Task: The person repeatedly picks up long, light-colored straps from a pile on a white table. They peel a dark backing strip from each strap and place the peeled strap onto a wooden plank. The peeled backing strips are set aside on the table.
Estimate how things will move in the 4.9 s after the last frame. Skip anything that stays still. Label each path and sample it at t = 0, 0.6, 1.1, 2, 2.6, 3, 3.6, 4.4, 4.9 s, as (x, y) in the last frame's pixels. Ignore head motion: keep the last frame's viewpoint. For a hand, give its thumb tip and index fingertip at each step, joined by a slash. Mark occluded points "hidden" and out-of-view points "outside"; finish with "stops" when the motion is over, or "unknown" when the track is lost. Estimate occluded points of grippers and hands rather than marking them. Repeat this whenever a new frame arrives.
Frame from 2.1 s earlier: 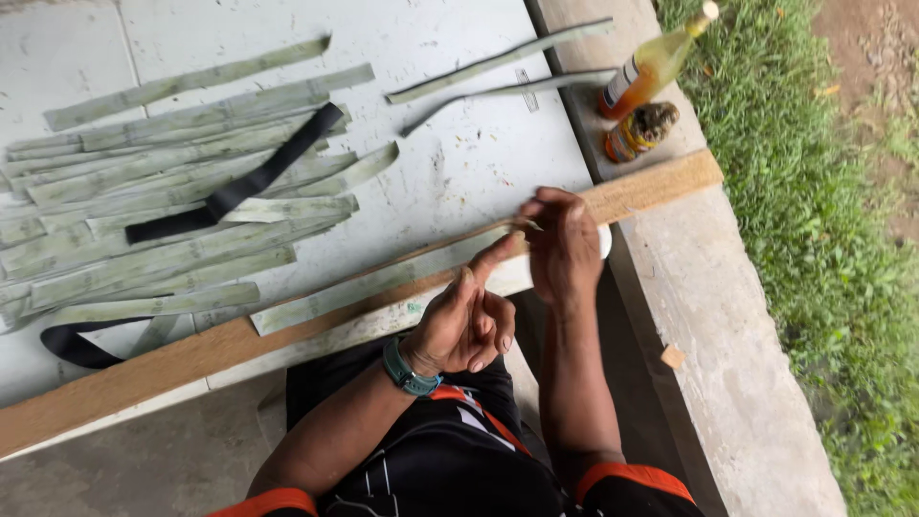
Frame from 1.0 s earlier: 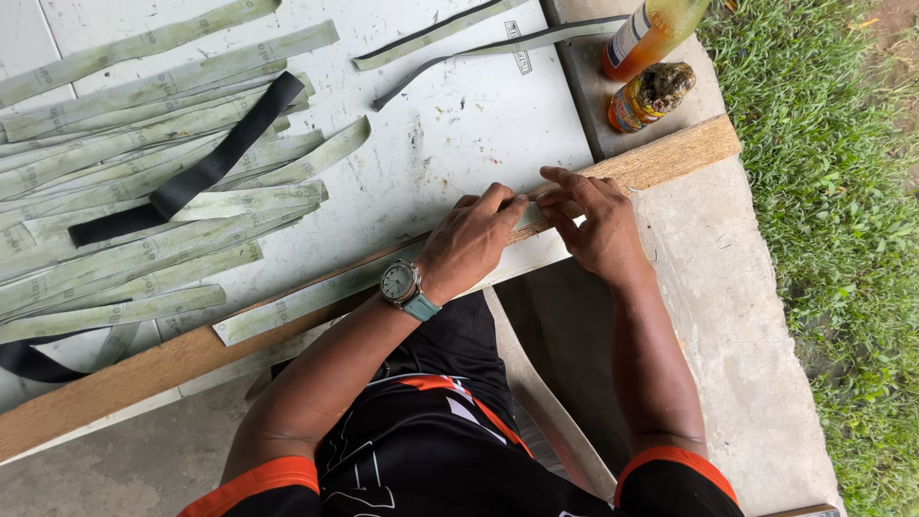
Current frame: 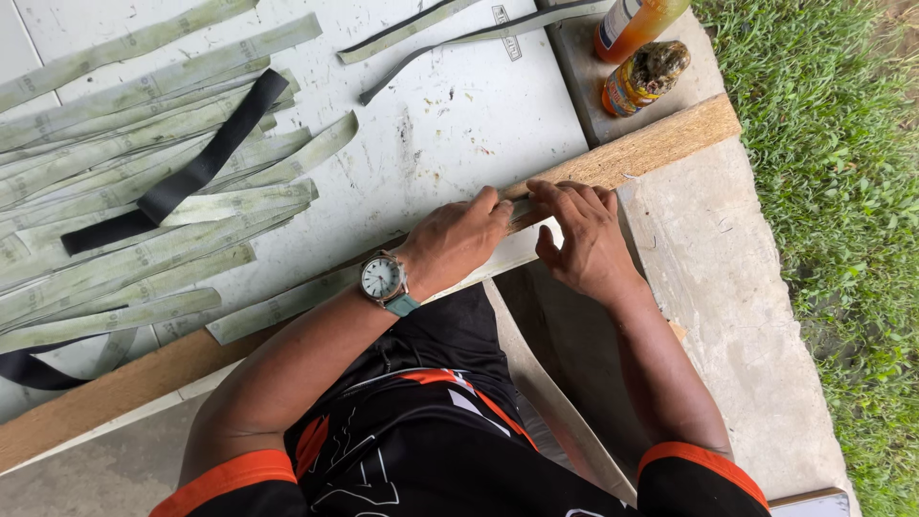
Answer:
left hand: (494, 224)/(499, 207) (489, 229)/(492, 214) (471, 237)/(469, 238) (425, 278)/(426, 228) (290, 270)/(270, 252) (385, 246)/(386, 240) (431, 203)/(474, 194) (540, 293)/(563, 249) (499, 268)/(512, 210)
right hand: (548, 232)/(531, 180) (543, 242)/(516, 197) (548, 251)/(516, 203) (527, 249)/(503, 196) (648, 207)/(673, 193) (704, 219)/(722, 192) (605, 253)/(622, 202) (598, 230)/(563, 252) (578, 244)/(526, 257)

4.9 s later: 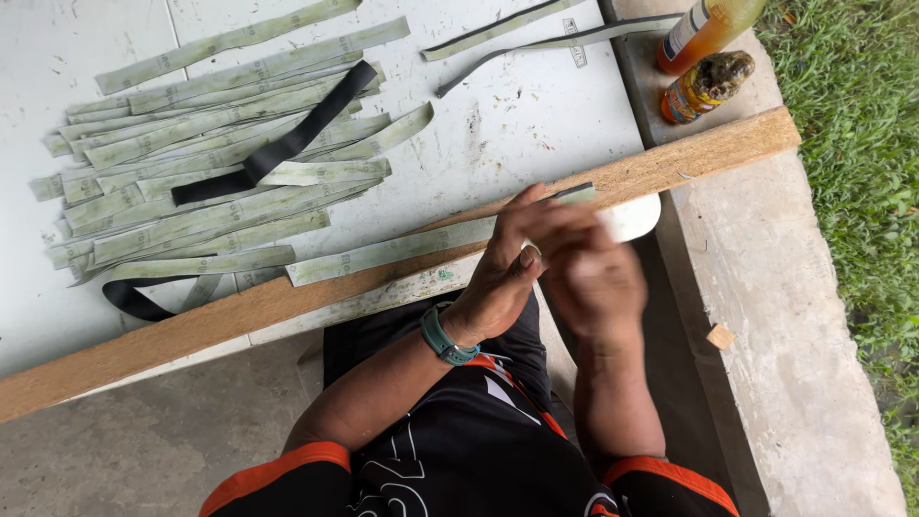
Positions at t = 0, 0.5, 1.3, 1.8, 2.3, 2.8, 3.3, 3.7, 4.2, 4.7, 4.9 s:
left hand: (534, 257)/(549, 210) (523, 331)/(554, 206) (537, 289)/(561, 203) (549, 282)/(555, 177) (513, 266)/(537, 158) (516, 247)/(513, 143) (507, 210)/(489, 137) (490, 190)/(487, 223) (500, 214)/(503, 207) (495, 205)/(513, 192) (509, 224)/(527, 204)
right hand: (609, 236)/(560, 248) (544, 344)/(522, 347) (539, 265)/(531, 299) (523, 260)/(518, 288) (514, 235)/(499, 261) (523, 251)/(524, 239) (575, 315)/(577, 318) (583, 305)/(621, 321) (574, 322)/(571, 307) (547, 262)/(558, 247) (538, 207)/(549, 207)

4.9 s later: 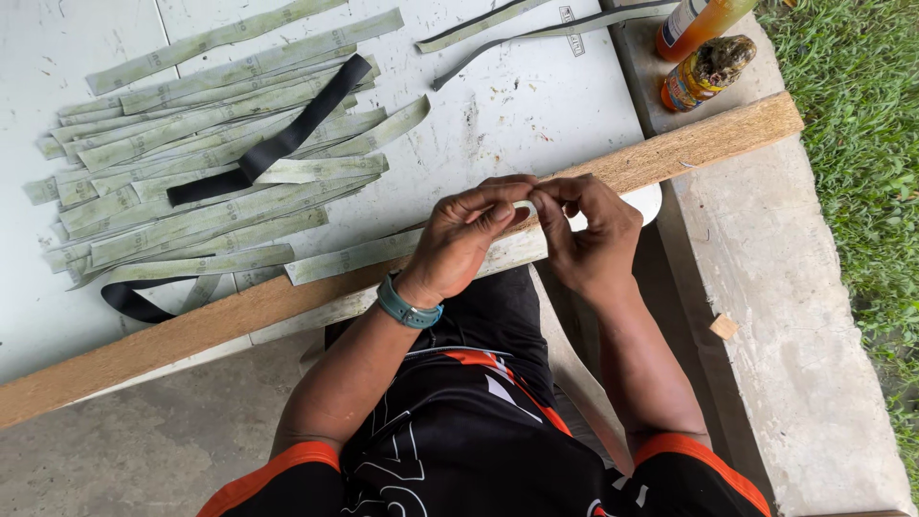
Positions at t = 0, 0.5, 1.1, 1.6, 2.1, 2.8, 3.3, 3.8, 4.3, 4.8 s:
left hand: (508, 213)/(526, 193) (508, 186)/(506, 167) (498, 183)/(495, 174) (573, 213)/(587, 156) (537, 262)/(543, 263) (549, 220)/(572, 179) (505, 209)/(507, 197) (490, 229)/(487, 228) (471, 245)/(463, 248) (462, 253)/(458, 255)
right hand: (538, 195)/(549, 196) (543, 249)/(553, 268) (675, 211)/(677, 217) (608, 205)/(599, 113) (742, 176)/(754, 170) (560, 228)/(562, 151) (567, 233)/(542, 190) (553, 247)/(523, 200) (538, 258)/(507, 211) (525, 267)/(493, 222)

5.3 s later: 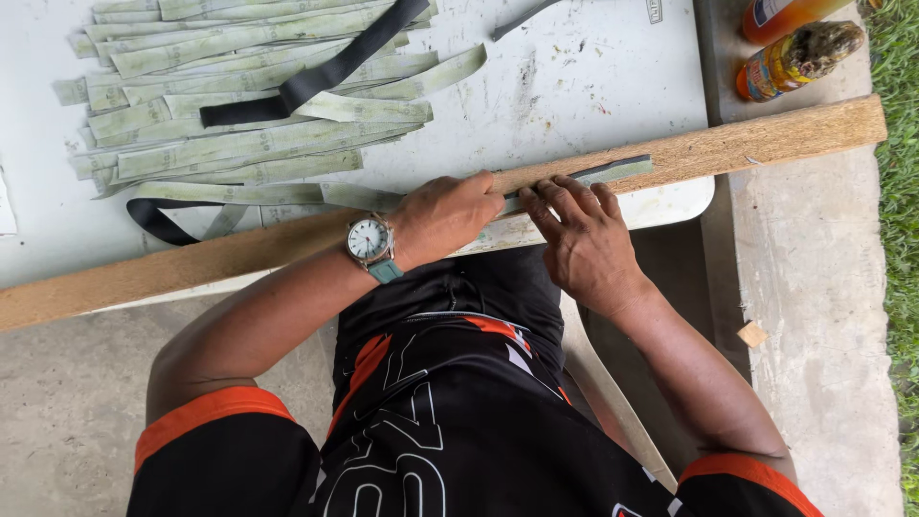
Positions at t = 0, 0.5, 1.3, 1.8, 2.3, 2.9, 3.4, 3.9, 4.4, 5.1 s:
pale green strap with folded dark edge: (488, 204) (492, 204) (500, 208) (511, 212) (570, 157) (583, 168) (583, 170) (624, 143) (626, 159) (607, 171)
left hand: (482, 214)/(480, 216) (443, 233)/(439, 202) (450, 215)/(450, 189) (483, 204)/(485, 190) (429, 202)/(442, 189) (453, 203)/(436, 173) (436, 231)/(429, 218) (589, 156)/(588, 138) (603, 157)/(605, 151) (570, 182)/(563, 183)
right hand: (551, 239)/(524, 190) (549, 221)/(536, 168) (535, 228)/(543, 203) (630, 189)/(649, 136) (719, 120)/(705, 94) (696, 183)/(696, 137) (719, 159)/(708, 137) (676, 179)/(667, 137) (658, 199)/(646, 142) (629, 213)/(610, 163)

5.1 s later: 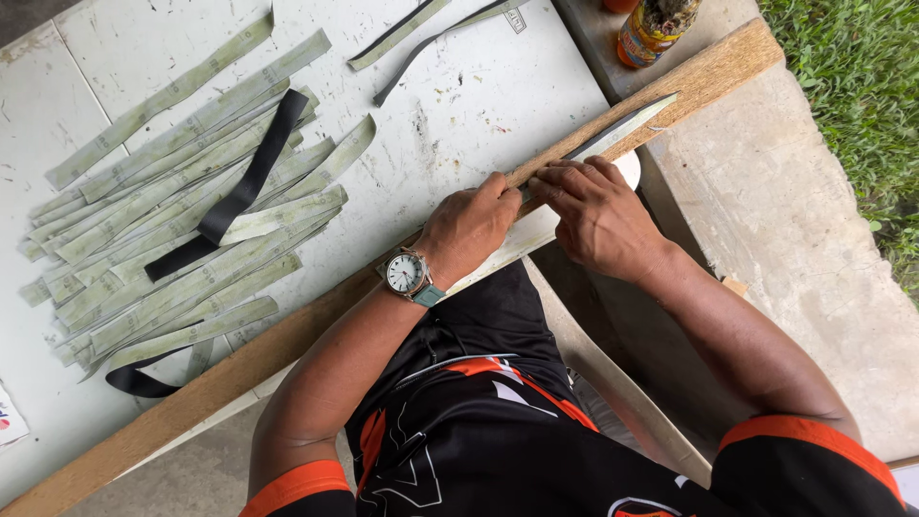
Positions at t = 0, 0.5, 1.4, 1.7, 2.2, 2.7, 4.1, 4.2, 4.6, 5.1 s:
pale green strap with folded dark edge: (528, 192) (499, 219) (464, 240) (439, 254) (426, 275) (402, 285) (422, 265) (428, 267) (468, 236) (517, 218)
left hand: (505, 206)/(498, 210) (482, 223)/(483, 221) (470, 244)/(470, 232) (456, 252)/(457, 239) (451, 267)/(451, 254) (432, 268)/(432, 254) (426, 301)/(415, 261) (421, 302)/(412, 264) (415, 302)/(405, 263) (415, 303)/(404, 267)
right hand: (567, 222)/(531, 182) (549, 233)/(518, 192) (523, 252)/(494, 208) (519, 256)/(484, 212) (507, 270)/(469, 231) (494, 276)/(452, 235) (487, 269)/(446, 238) (506, 259)/(464, 225) (606, 200)/(565, 155) (703, 150)/(672, 92)

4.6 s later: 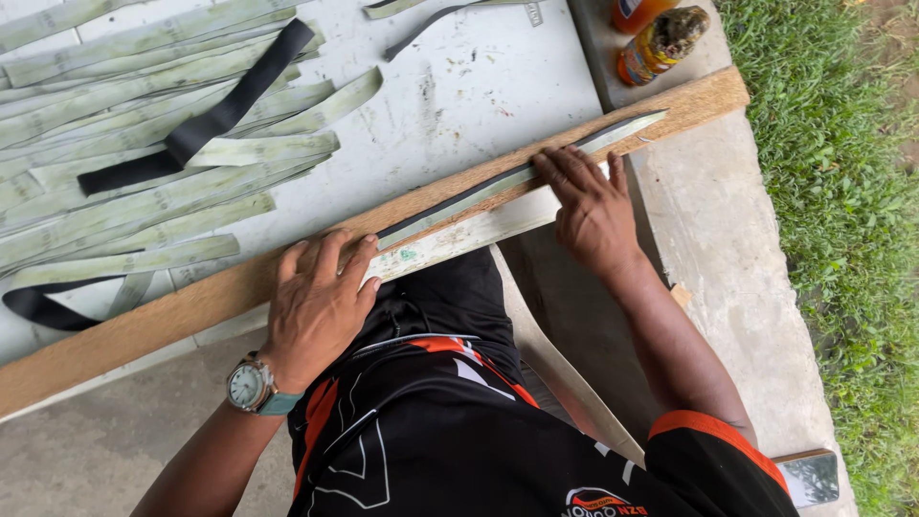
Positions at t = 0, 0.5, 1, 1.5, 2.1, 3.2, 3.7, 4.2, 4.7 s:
pale green strap with folded dark edge: (491, 187) (538, 178) (496, 190) (471, 36) outside (264, 50) stops
black-backed pale green strap: (201, 128) (201, 128) (201, 128) (201, 128) (201, 128) (208, 90) (192, 82) outside (466, 146)
left hand: (376, 284)/(370, 241) (376, 284)/(367, 246) (384, 242)/(380, 235) (362, 173)/(360, 170) (476, 151)/(464, 161) (215, 93)/(190, 68) (234, 139)/(216, 118) (169, 183)/(106, 22) (350, 238)/(355, 189)
right hand: (573, 204)/(541, 156) (657, 172)/(638, 115) (643, 124)/(646, 108) outside outside (245, 100)/(226, 82) (208, 45)/(198, 38) outside (655, 110)/(636, 92)

